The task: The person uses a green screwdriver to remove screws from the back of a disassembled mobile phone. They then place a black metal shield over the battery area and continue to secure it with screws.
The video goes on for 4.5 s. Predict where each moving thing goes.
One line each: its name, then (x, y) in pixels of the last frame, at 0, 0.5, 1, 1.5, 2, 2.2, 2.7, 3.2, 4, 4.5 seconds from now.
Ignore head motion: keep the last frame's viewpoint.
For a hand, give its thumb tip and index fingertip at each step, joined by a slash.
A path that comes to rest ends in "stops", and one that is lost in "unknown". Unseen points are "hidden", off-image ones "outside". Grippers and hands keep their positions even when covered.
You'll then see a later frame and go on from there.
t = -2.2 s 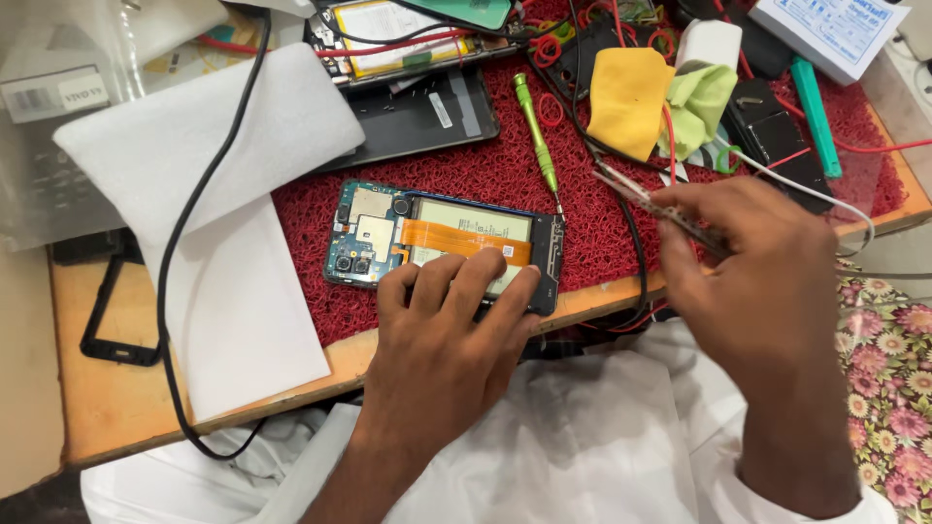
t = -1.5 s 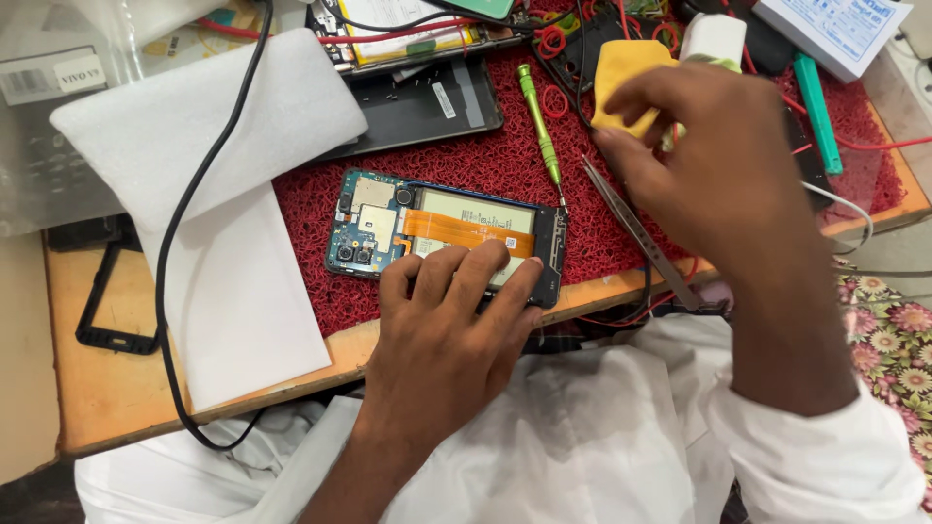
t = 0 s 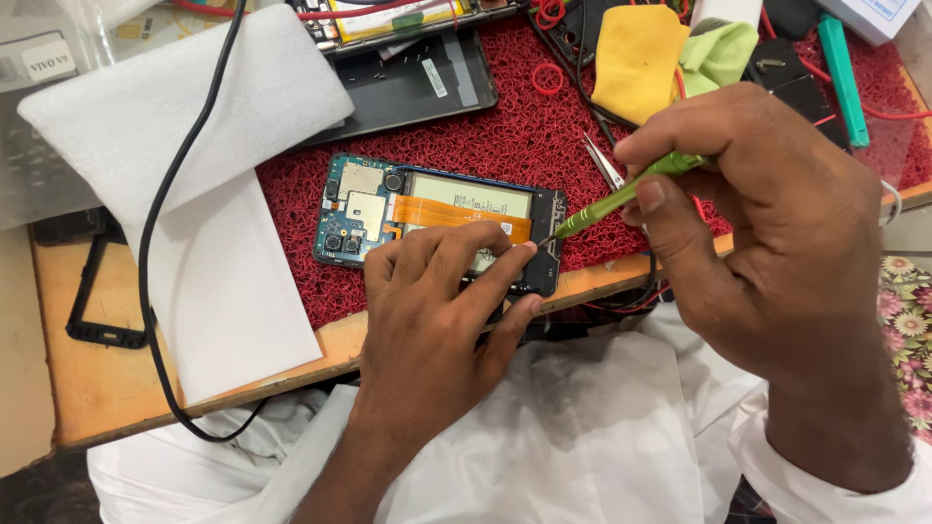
green screwdriver: (623, 196) (617, 201) (612, 207) (576, 243) (580, 250) (577, 245) (625, 216) (591, 228) (553, 248) (555, 247)
left hand: (534, 307)/(527, 251) (534, 309)/(530, 252) (532, 306)/(528, 250) (533, 306)/(530, 249) (535, 303)/(524, 247) (535, 303)/(524, 247) (532, 303)/(520, 251) (530, 306)/(522, 264) (522, 306)/(524, 273) (514, 311)/(526, 271)
right hand: (642, 172)/(643, 146) (633, 181)/(633, 155) (631, 182)/(635, 159) (601, 235)/(605, 218) (577, 270)/(605, 238) (581, 260)/(604, 232) (609, 247)/(680, 228) (584, 256)/(625, 219) (622, 270)/(563, 212) (641, 283)/(593, 262)

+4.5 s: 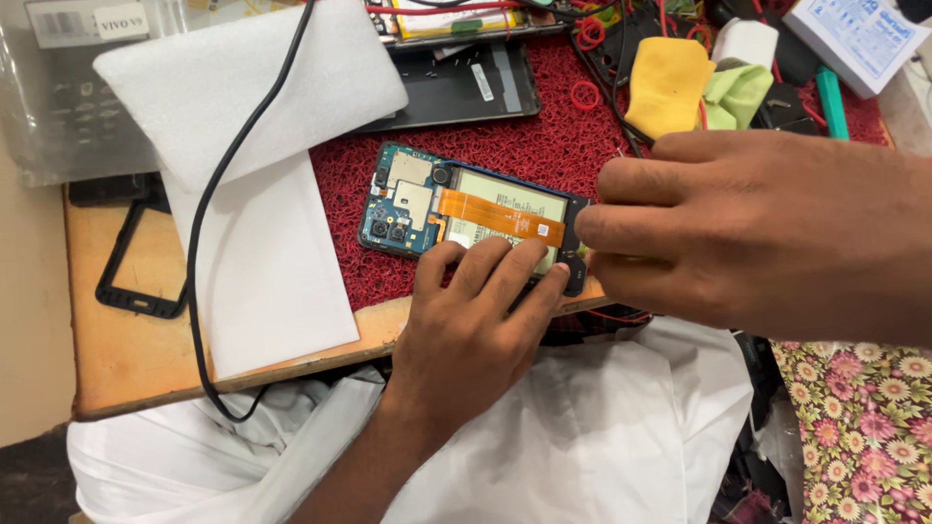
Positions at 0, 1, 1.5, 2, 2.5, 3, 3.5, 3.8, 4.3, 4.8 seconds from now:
green screwdriver: (596, 246) (594, 246) (602, 245) (725, 52) outside (473, 47) (534, 32) (678, 88) (669, 241) (674, 227)
left hand: (542, 307)/(557, 269) (562, 303)/(564, 267) (552, 302)/(561, 267) (572, 296)/(571, 261) (560, 295)/(569, 260) (555, 294)/(565, 259) (554, 299)/(566, 261) (552, 296)/(566, 260) (563, 290)/(566, 258) (560, 288)/(565, 259)
right hand: (668, 286)/(625, 264) (675, 270)/(627, 237) (648, 279)/(615, 236) (720, 40)/(732, 32) outside (451, 72)/(456, 62) (499, 55)/(503, 44) (624, 125)/(627, 116) (616, 253)/(611, 233) (610, 254)/(593, 233)

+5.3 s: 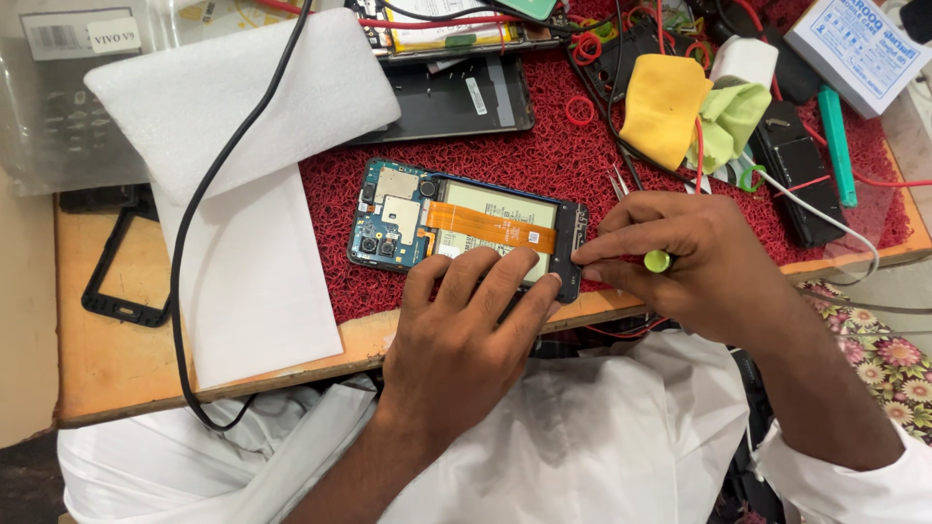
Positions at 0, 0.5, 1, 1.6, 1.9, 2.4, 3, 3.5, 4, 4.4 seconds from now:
green screwdriver: (657, 261) (742, 224) (765, 208) (695, 208) (684, 229) (666, 237) (650, 249) (626, 255) (621, 257) (635, 243)
left hand: (548, 312)/(548, 280) (544, 318)/(558, 272) (553, 314)/(565, 273) stops
right hand: (591, 281)/(575, 255) (665, 253)/(663, 191) (827, 178)/(788, 140) (714, 185)/(756, 124) (701, 212)/(713, 176) (672, 228)/(684, 201) (630, 269)/(656, 224) (610, 282)/(651, 241) (618, 272)/(647, 242) (633, 271)/(659, 235)

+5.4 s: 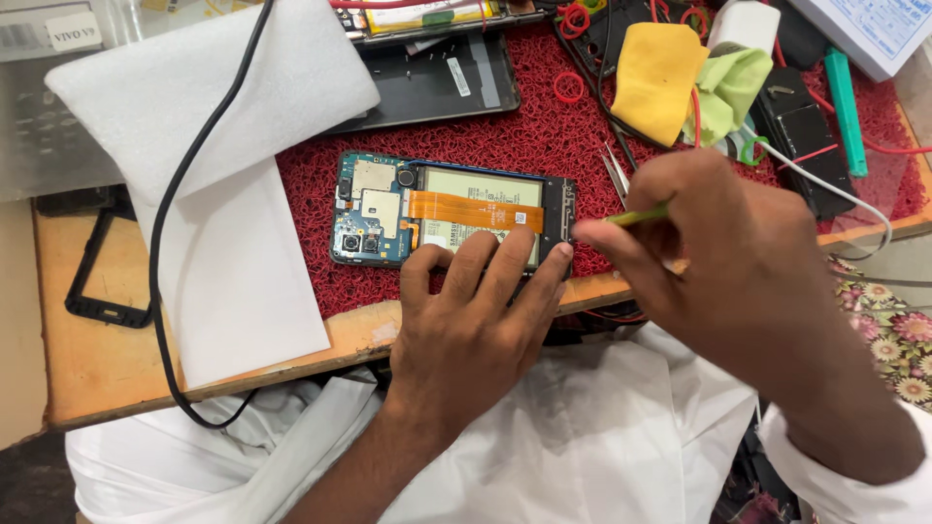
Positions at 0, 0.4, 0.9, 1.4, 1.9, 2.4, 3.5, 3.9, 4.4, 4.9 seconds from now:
green screwdriver: (638, 217) (635, 220) (679, 108) (424, 38) (415, 43) (475, 45) (608, 170) (600, 179) (602, 178) (823, 60)
left hand: (553, 293)/(557, 249) (553, 293)/(560, 247) (549, 289)/(560, 243) (549, 292)/(558, 237) (541, 290)/(560, 237) (545, 292)/(558, 242) (544, 292)/(558, 247) (544, 291)/(557, 249) (544, 292)/(557, 247) (579, 286)/(548, 219)
right hand: (589, 234)/(638, 186) (618, 240)/(646, 195) (636, 133)/(675, 63) (409, 67)/(403, 44) (424, 64)/(416, 56) (456, 66)/(466, 46) (604, 189)/(594, 171) (621, 202)/(596, 165) (605, 193)/(583, 171) (757, 74)/(728, 97)

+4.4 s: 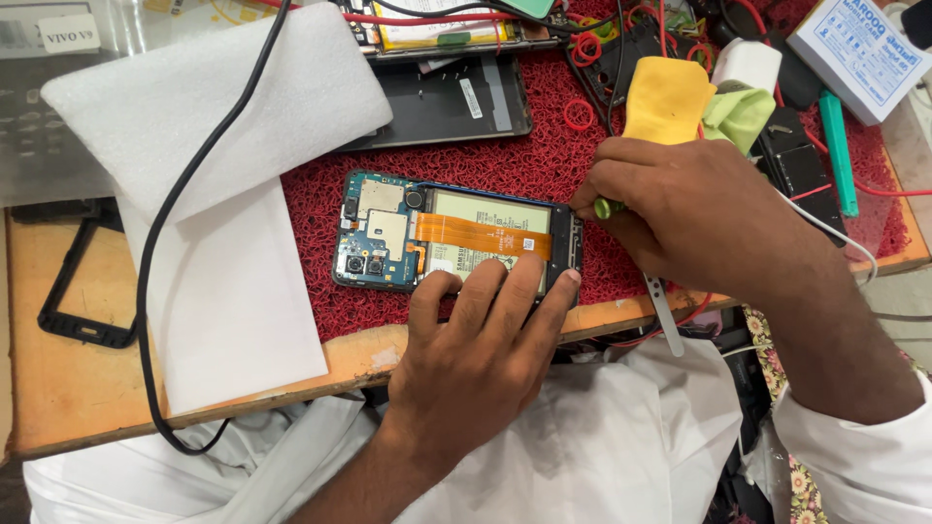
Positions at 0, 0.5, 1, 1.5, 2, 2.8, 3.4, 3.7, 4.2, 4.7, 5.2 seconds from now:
green screwdriver: (606, 208) (829, 112) (712, 170) (686, 174) (692, 174) (700, 180) (697, 193) (682, 199) (681, 159) (668, 165) (665, 159)
left hand: (546, 320)/(561, 276) (582, 316)/(554, 248) (602, 300)/(559, 218) (603, 298)/(560, 219) (599, 298)/(562, 222) stops
right hand: (607, 222)/(587, 199) (765, 121)/(735, 139) (684, 169)/(742, 124) (647, 179)/(739, 127) (650, 180)/(745, 136) (648, 194)/(743, 140) (637, 209)/(749, 146) (627, 218)/(727, 157) (609, 191)/(700, 113) (594, 173)/(682, 109) (611, 178)/(709, 120)

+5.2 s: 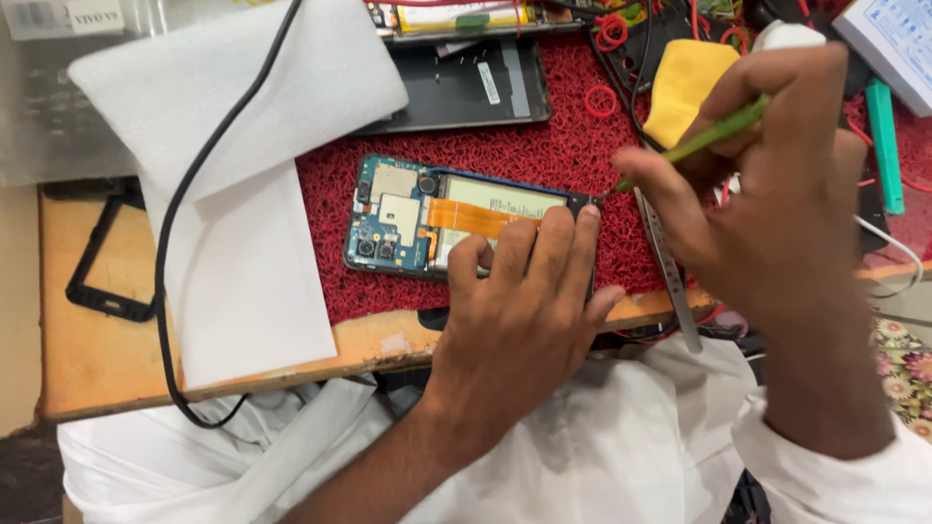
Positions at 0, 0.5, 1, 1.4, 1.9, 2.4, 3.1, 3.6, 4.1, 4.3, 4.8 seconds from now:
green screwdriver: (690, 146) (681, 155) (667, 149) (668, 159) (674, 163) (544, 10) (482, 37) (429, 50) (647, 209) (644, 215) (624, 228)
left hand: (615, 294)/(583, 213) (615, 293)/(582, 210) (596, 316)/(571, 230) (573, 310)/(567, 245) (564, 310)/(566, 249) (571, 302)/(569, 240) (572, 301)/(567, 240) (569, 305)/(565, 242) (581, 258)/(559, 213) (578, 254)/(559, 212) (572, 259)/(556, 214)
right hand: (632, 166)/(740, 103) (608, 150)/(718, 77) (619, 174)/(685, 114) (646, 177)/(695, 124) (639, 182)/(707, 117) (520, 52)/(520, 46) (469, 68)/(485, 50) (450, 73)/(474, 65) (622, 231)/(623, 227) (619, 233)/(620, 210) (610, 248)/(607, 217)

